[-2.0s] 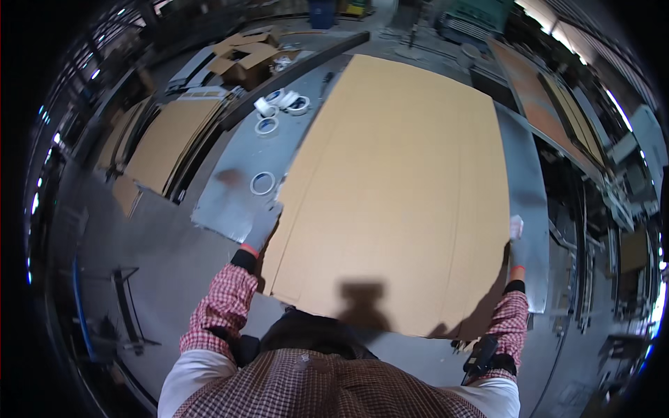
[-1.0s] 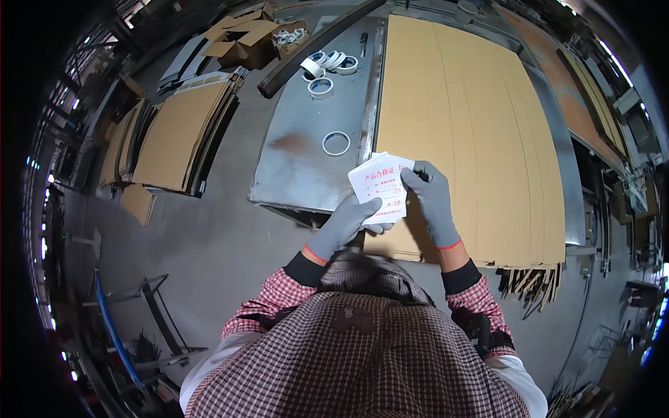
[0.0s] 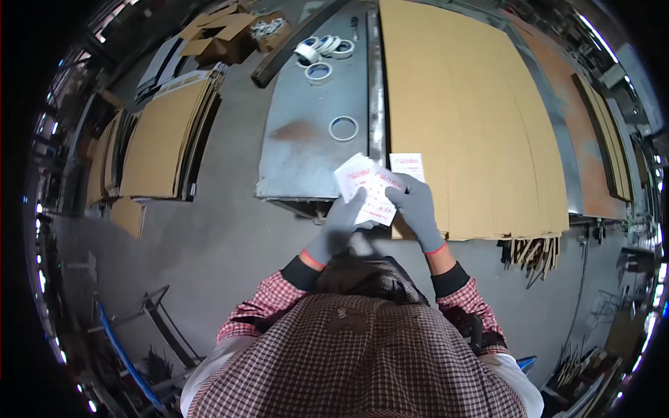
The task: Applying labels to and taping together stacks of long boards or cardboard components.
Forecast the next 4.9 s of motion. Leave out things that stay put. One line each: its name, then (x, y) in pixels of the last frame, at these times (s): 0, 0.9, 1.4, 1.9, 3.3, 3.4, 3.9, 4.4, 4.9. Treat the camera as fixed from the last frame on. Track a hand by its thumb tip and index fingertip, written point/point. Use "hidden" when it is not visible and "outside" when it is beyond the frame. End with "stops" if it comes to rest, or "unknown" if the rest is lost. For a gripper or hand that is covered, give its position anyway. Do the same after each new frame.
stack of white labels: (365, 189) (418, 190) (410, 190) (427, 189) (453, 185) (447, 183) (469, 192) (459, 191) (476, 185)
white label with red print: (385, 194) (436, 174) stops
white label with red print: hidden hidden hidden hidden (480, 187) (492, 181) (498, 181) stops
left hand: (368, 197)/(378, 193) (426, 201)/(419, 191) (423, 205)/(415, 191) (434, 200)/(429, 193) (454, 189)/(450, 190) (450, 190)/(444, 187) (474, 197)/(464, 193) (464, 196)/(459, 192) (482, 195)/(478, 188)
right hand: (390, 190)/(389, 180) (437, 182)/(433, 174) (466, 165)/(472, 150) (481, 175)/(474, 168) (496, 184)/(490, 174) (506, 179)/(501, 169) (504, 183)/(500, 172) (516, 184)/(513, 173) (523, 192)/(521, 179)

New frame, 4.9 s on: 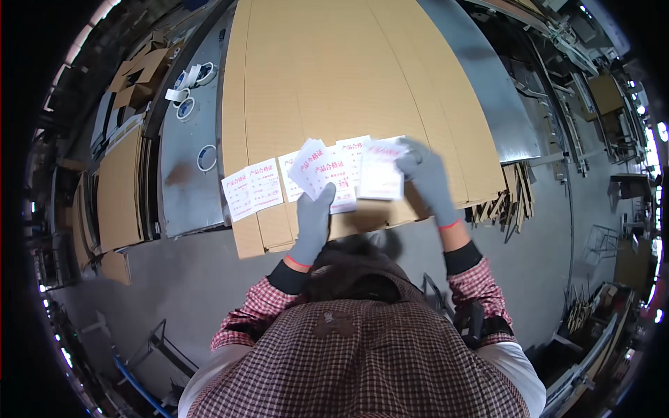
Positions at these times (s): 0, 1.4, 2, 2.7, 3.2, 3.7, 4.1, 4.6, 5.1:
stack of white labels: (324, 176) (417, 185) (424, 167) (182, 257) (178, 183) stops
white tape roll: (207, 158) (207, 158) (207, 158) (207, 158) (207, 158) (181, 186) (266, 293) (433, 402) hidden
blue metal bench: hidden (356, 403) (356, 403) (356, 403) (356, 403) (356, 403) (356, 403) (356, 403) (385, 379)
white label with red print: (383, 170) (410, 154) stops
left hand: (331, 186)/(333, 177) (416, 195)/(415, 189) (422, 175)/(425, 178) (187, 253)/(188, 248) (186, 198)/(184, 199) (180, 229)/(172, 210) (263, 294)/(284, 274) (253, 261)/(257, 258) (250, 194)/(263, 190)
right hand: (400, 163)/(400, 145) (462, 148)/(456, 135) (484, 140)/(478, 138) (452, 80)/(448, 70) (202, 172)/(205, 161) (197, 203)/(195, 199) (273, 301)/(280, 290) (435, 393)/(434, 387) (414, 369)/(409, 369)

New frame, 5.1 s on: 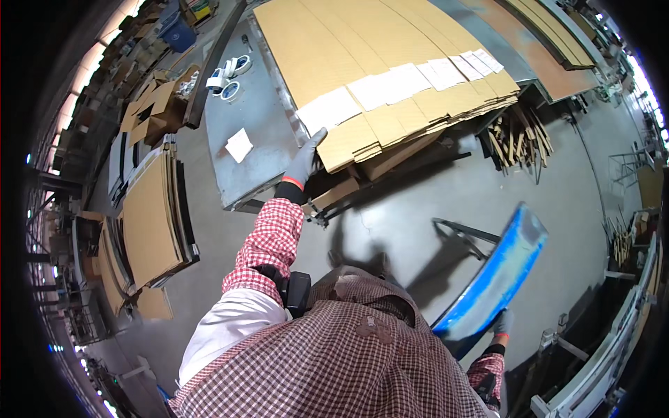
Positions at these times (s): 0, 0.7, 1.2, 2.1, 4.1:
white tape roll: hidden hidden (391, 108) (374, 93) (382, 233)
blue metal bench: (494, 280) (409, 272) (405, 286) stops
bundle of long cardboard strips: (287, 68) (287, 68) (291, 80) (335, 138) (343, 137)
white label with red print: (315, 117) (315, 117) (315, 117) (369, 208) (372, 193)
left hand: (318, 130)/(327, 132) (334, 133)/(340, 132) (326, 133)/(334, 137) (386, 229)/(364, 211) (362, 230)/(363, 229)
right hand: (501, 304)/(496, 305) (454, 260)/(452, 263) (386, 128)/(382, 123) (367, 119)/(360, 115) (369, 231)/(383, 197)

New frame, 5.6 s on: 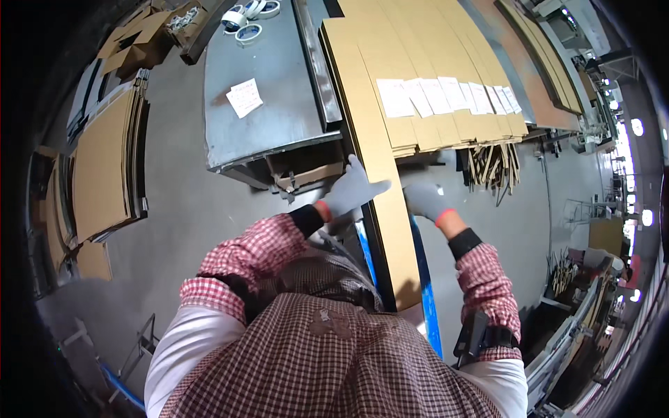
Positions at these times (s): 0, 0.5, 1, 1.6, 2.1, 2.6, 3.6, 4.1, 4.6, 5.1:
white tape roll: hidden (322, 218) (338, 212) (405, 187) (402, 192) (398, 196) (329, 201) (411, 187) (437, 193) (360, 348)
bundle of long cardboard strips: (371, 152) (367, 145) (367, 145) (367, 145) (368, 170) (384, 236) (384, 236) (384, 236) (413, 237) (419, 323)
left hand: (377, 184)/(346, 158) (339, 217)/(337, 200) (337, 219)/(340, 206) (395, 217)/(387, 206) (387, 221)/(383, 203) (374, 218)/(357, 194) (336, 208)/(339, 198) (404, 200)/(401, 191) (407, 200)/(397, 200) (358, 204)/(404, 200)
right hand: (411, 199)/(409, 196) (414, 194)/(408, 189) (368, 217)/(388, 180) (402, 201)/(402, 191) (395, 207)/(393, 201) (400, 210)/(391, 203) (373, 212)/(393, 174) (416, 204)/(413, 185) (414, 196)/(414, 194) (376, 350)/(371, 333)

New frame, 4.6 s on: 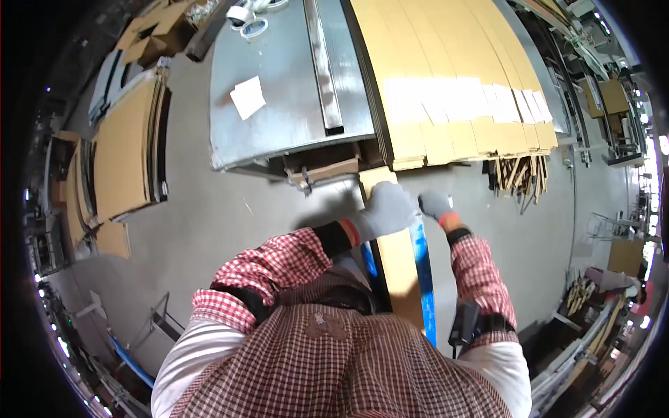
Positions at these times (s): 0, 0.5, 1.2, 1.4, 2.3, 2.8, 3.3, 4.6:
white tape roll: (444, 200) (352, 357) hidden hidden hidden hidden hidden (435, 237)
bundle of long cardboard strips: (397, 266) (392, 355) (350, 417) (362, 402) outside (425, 351) (426, 362) (329, 51)
white label with red print: hidden outside hidden hidden (215, 382) outside outside (333, 70)
left hand: (406, 213)/(395, 211) (350, 218)/(400, 216) (303, 307)/(329, 283) (306, 315)/(331, 293) (283, 387)/(302, 379) (355, 296)/(422, 292) (355, 179)/(403, 188) (316, 153)/(316, 155)
right hand: (420, 202)/(421, 200) (366, 361)/(364, 342) (377, 365)/(386, 348) (315, 322)/(339, 305) (350, 376)/(372, 359) outside outside (419, 231)/(421, 229)

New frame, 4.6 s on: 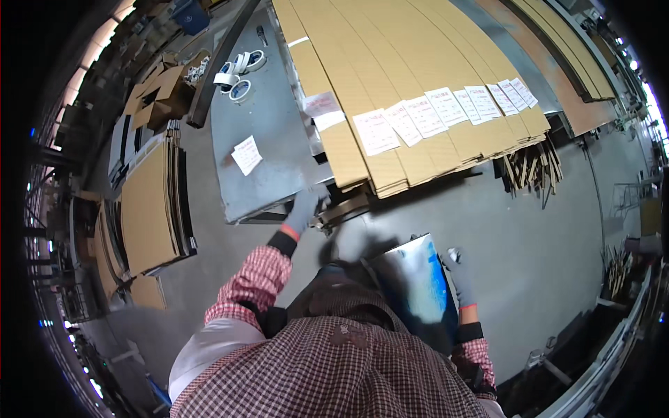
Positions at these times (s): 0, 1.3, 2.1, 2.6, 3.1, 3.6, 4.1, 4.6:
white tape roll: (454, 257) (428, 161) (406, 245) (382, 234) (386, 238) (428, 236) (440, 206) (443, 207)
bundle of long cardboard strips: (348, 78) (366, 145) (352, 175) (352, 175) (352, 175) (352, 175) (363, 157) (379, 175)
white label with red print: (375, 132) (373, 179) (390, 223) (390, 223) (390, 223) (390, 223) (402, 225) (436, 326)
left hand: (327, 190)/(327, 193) (404, 248)/(406, 233) (383, 276)/(370, 238) (384, 241)/(382, 233) (373, 242)/(378, 241) (429, 237)/(427, 226) (412, 216)/(405, 208) (414, 240)/(394, 214)
right hand: (436, 254)/(439, 251) (413, 189)/(406, 180) (415, 262)/(398, 242) (441, 219)/(435, 211) (395, 251)/(416, 208) (433, 241)/(430, 223) (440, 212)/(438, 210) (445, 228)/(439, 221)

